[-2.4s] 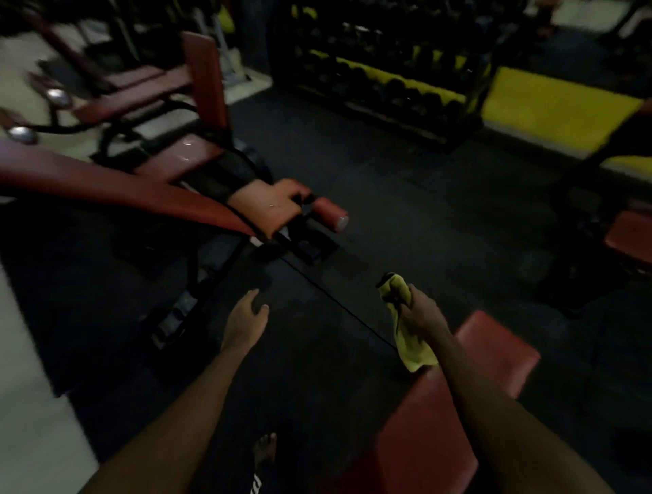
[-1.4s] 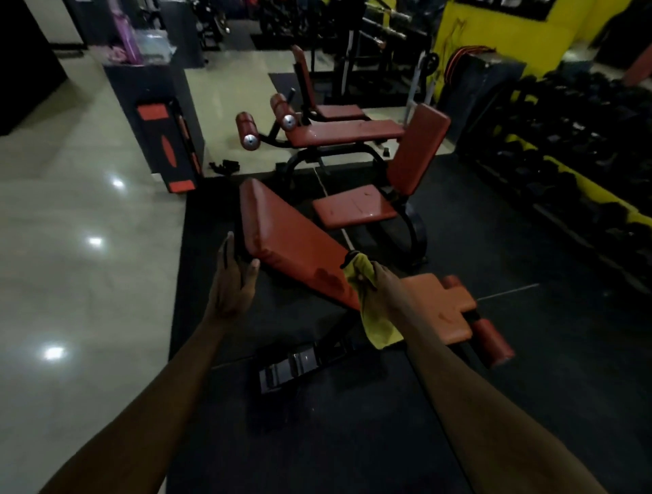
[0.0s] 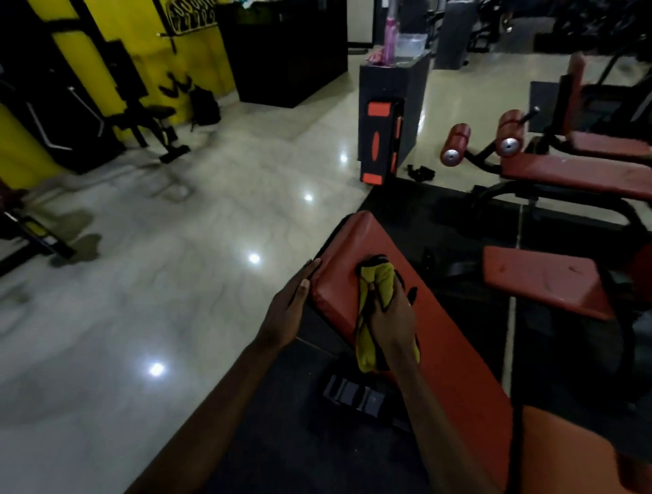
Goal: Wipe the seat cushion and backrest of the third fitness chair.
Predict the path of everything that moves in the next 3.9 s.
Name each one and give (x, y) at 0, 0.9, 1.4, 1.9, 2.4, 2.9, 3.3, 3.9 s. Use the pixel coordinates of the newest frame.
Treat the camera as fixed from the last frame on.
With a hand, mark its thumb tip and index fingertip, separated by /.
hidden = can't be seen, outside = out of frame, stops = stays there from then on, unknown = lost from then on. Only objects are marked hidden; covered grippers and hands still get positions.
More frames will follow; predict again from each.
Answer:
yellow cleaning cloth: (375, 308) (349, 282) (317, 311) (350, 298) (364, 263) (377, 252) (370, 269) (363, 330)
left hand: (308, 282)/(318, 263) (304, 282)/(311, 261) (297, 258)/(313, 259) (305, 262)/(319, 255) (310, 269)/(315, 253) (320, 263)/(322, 246) (328, 252)/(334, 237) (347, 245)/(348, 222)
right hand: (371, 290)/(377, 271) (345, 257)/(354, 240) (307, 305)/(331, 277) (349, 274)/(358, 264) (359, 241)/(367, 223) (373, 227)/(381, 218) (364, 251)/(377, 236) (360, 315)/(372, 292)

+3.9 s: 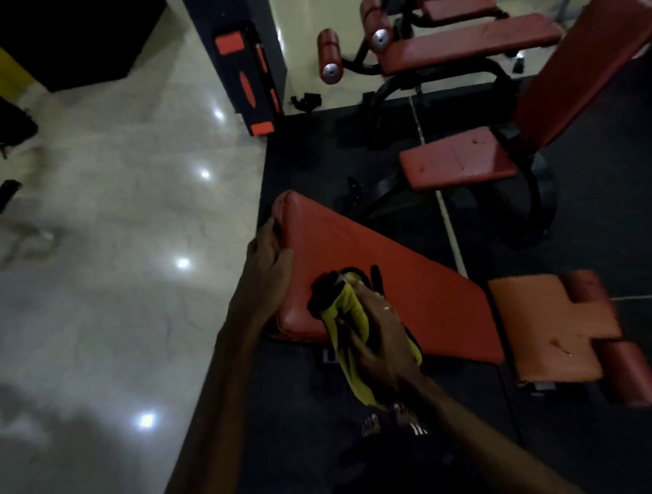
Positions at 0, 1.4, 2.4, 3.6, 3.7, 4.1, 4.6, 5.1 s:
yellow cleaning cloth: (351, 328) (329, 227) (380, 317) (379, 246) (376, 249) (393, 291) (412, 327) (417, 321)
left hand: (287, 245)/(271, 214) (287, 202)/(283, 186) (319, 226)/(271, 203) (321, 232)/(311, 197) (323, 228)/(313, 197) (354, 228)/(333, 213) (361, 242)/(355, 214) (362, 240)/(353, 212)
right hand: (341, 314)/(340, 280) (318, 207)/(314, 195) (375, 321)/(378, 288) (376, 234)/(379, 232) (372, 234)/(375, 228) (396, 275)/(402, 265) (417, 313)/(425, 302) (418, 310)/(424, 294)

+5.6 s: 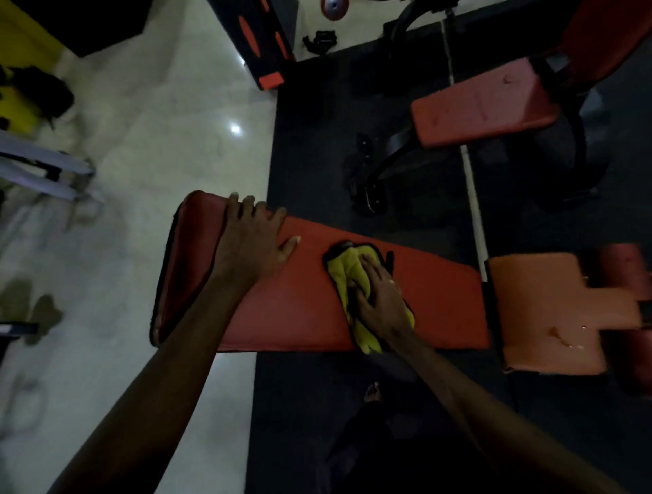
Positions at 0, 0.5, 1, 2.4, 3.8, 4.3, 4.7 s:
yellow cleaning cloth: (359, 290) (363, 268) (370, 300) (376, 261) (439, 314) (412, 264) (417, 280)
left hand: (295, 238)/(276, 212) (296, 235)/(280, 210) (323, 242)/(302, 220) (328, 249)/(317, 216) (350, 241)/(330, 223) (363, 253)/(349, 226) (370, 256)/(358, 232)
right hand: (353, 284)/(360, 259) (362, 261)/(369, 237) (365, 298)/(370, 269) (364, 241)/(370, 233) (437, 305)/(452, 303) (404, 250)/(417, 241) (411, 275)/(427, 266)

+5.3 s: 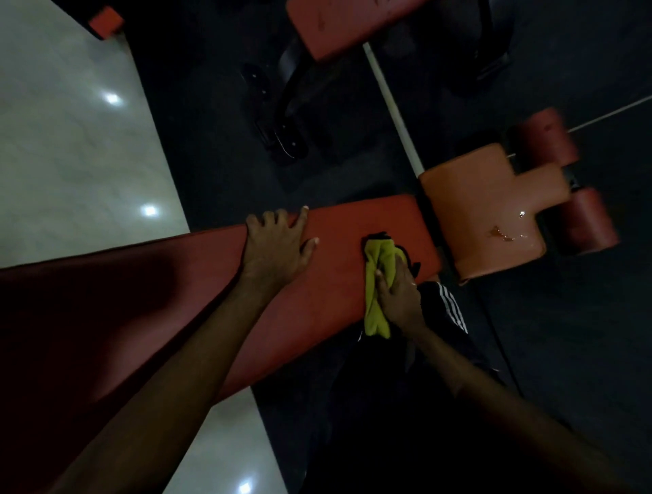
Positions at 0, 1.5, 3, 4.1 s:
yellow cleaning cloth: (382, 280) (382, 253) (403, 218) (419, 217)
left hand: (312, 239)/(296, 209) (342, 223)/(325, 198) (366, 222)/(347, 198) (389, 214)/(374, 190)
right hand: (380, 269)/(396, 259) (374, 245)/(386, 232) (397, 213)/(408, 207) (417, 197)/(418, 203)

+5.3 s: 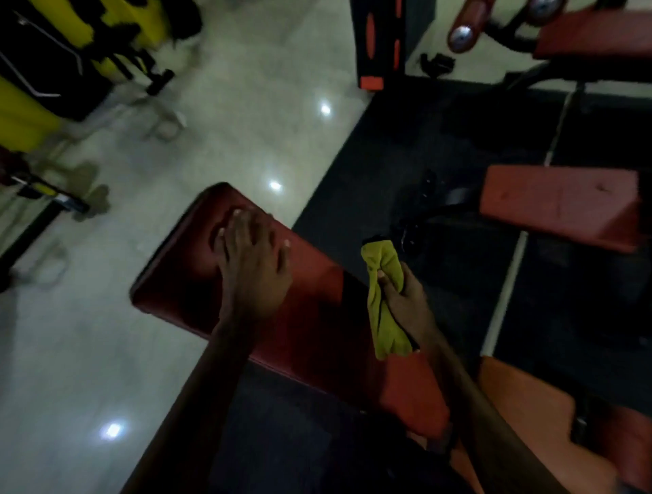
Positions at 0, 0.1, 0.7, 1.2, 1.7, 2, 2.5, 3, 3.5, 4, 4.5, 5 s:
yellow cleaning cloth: (384, 297) (359, 288) (228, 228) (225, 215) (186, 241) (173, 261) (151, 282) (120, 298) (181, 332) (201, 349) (204, 350) (223, 355)
left hand: (281, 243)/(260, 216) (230, 240)/(204, 215) unknown
right hand: (378, 273)/(378, 268) (346, 264)/(349, 254) (203, 209)/(216, 189) (195, 193)/(211, 181) (168, 225)/(182, 210) (160, 241)/(175, 227) (154, 263)/(168, 240) (122, 291)/(143, 282) (179, 333)/(204, 338) (207, 354)/(222, 357) (211, 356)/(223, 354) (231, 360)/(244, 356)

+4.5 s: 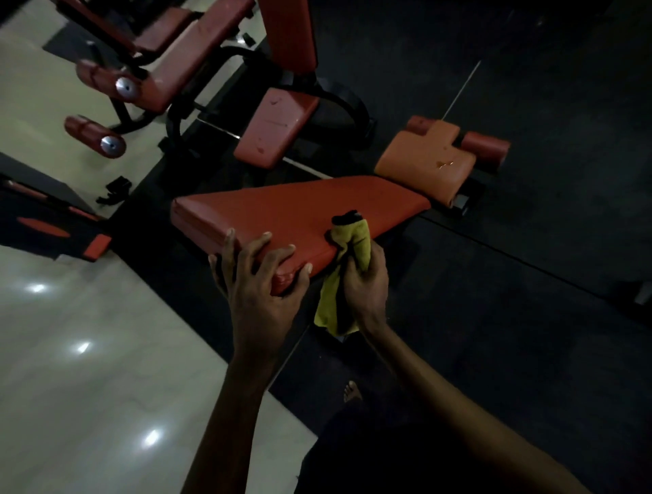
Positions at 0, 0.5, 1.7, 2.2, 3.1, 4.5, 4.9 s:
yellow cleaning cloth: (342, 271) (349, 262) (375, 243) (399, 237) (380, 228) (412, 213) (414, 212)
left hand: (304, 266)/(287, 251) (299, 255)/(286, 248) (345, 246)/(310, 224) (325, 192)/(302, 179) (322, 192)/(291, 181) (355, 182)/(324, 177) (363, 183)/(334, 176)
right hand: (350, 263)/(348, 238) (355, 245)/(352, 235) (379, 232)/(380, 222) (398, 220)/(402, 218) (388, 224)/(386, 211) (415, 203)/(420, 202) (417, 202)/(420, 204)

